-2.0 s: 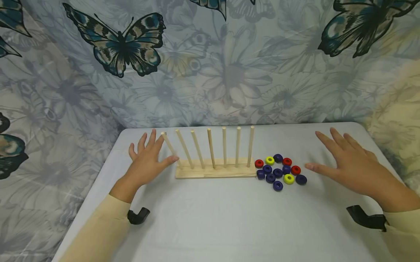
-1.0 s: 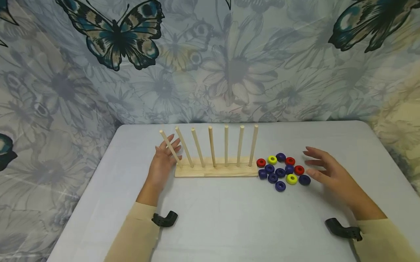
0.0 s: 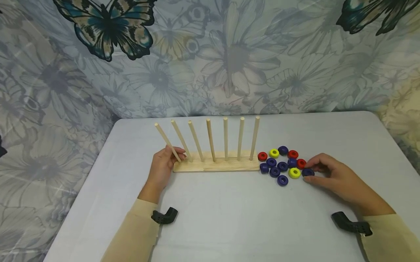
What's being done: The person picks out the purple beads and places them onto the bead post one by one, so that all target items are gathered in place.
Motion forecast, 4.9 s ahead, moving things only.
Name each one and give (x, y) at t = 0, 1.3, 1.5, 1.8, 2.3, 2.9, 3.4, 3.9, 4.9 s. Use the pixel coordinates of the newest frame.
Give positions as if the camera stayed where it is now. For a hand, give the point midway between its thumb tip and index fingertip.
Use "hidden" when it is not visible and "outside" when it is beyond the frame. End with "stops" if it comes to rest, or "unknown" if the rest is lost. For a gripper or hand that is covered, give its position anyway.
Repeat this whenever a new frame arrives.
purple bead: (308, 172) (310, 158) (308, 156) (303, 156) (286, 136) (271, 114) (269, 115) (260, 118) (255, 125)
right hand: (312, 173) (314, 158) (311, 157) (306, 157) (292, 140) (274, 115) (270, 117) (263, 118) (261, 118)

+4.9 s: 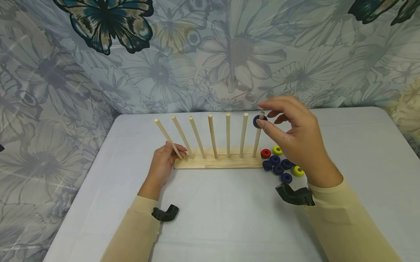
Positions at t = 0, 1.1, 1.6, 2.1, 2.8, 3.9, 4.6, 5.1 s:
purple bead: (259, 122) (254, 155) stops
purple bead: (287, 148) (287, 148) (287, 148) (287, 148) (287, 148) (287, 148) (287, 142) (291, 139)
right hand: (266, 114) (267, 118) (282, 113) (304, 105) (303, 111) (295, 136) (289, 140) (293, 140)

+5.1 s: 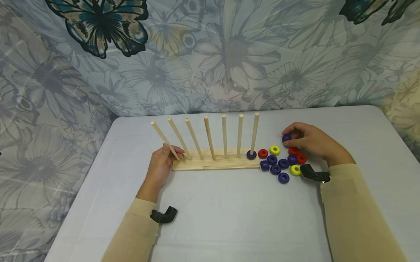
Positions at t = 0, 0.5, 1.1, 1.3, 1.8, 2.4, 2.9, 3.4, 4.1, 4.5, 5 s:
purple bead: (287, 139) (288, 137) (288, 131) (289, 129) (286, 127) (286, 121) (284, 116) (282, 113) (275, 114) (266, 118) (261, 116)
right hand: (290, 140) (290, 138) (291, 132) (291, 129) (290, 126) (289, 121) (288, 117) (286, 116) (280, 117) (271, 121) (265, 120)

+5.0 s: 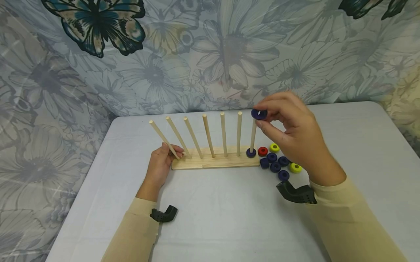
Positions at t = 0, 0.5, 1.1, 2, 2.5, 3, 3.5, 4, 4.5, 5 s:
purple bead: (259, 114) (258, 113) (255, 112) (252, 150) stops
right hand: (264, 118) (263, 114) (261, 113) (263, 115) (269, 113) (276, 110) (282, 108) (289, 110) (287, 119) (294, 132)

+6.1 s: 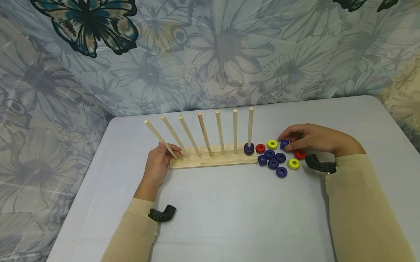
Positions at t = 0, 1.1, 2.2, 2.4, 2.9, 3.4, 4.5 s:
purple bead: (285, 144) (287, 136) (284, 116) (284, 113) (279, 105) (264, 109) (250, 112)
right hand: (287, 144) (291, 136) (294, 118) (293, 113) (289, 110) (272, 116) (258, 110)

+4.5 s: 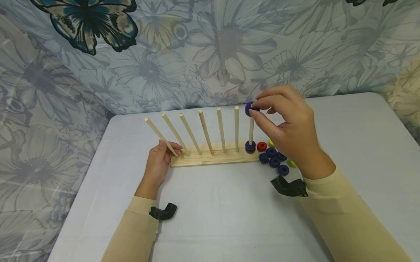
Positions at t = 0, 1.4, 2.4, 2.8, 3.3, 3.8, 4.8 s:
purple bead: (252, 109) (251, 142) stops
purple bead: (282, 156) (282, 156) (282, 156) (282, 156) (282, 156) (282, 156) (290, 138)
right hand: (260, 108) (267, 112) (281, 103) (295, 110) (302, 130) (286, 150) (293, 138)

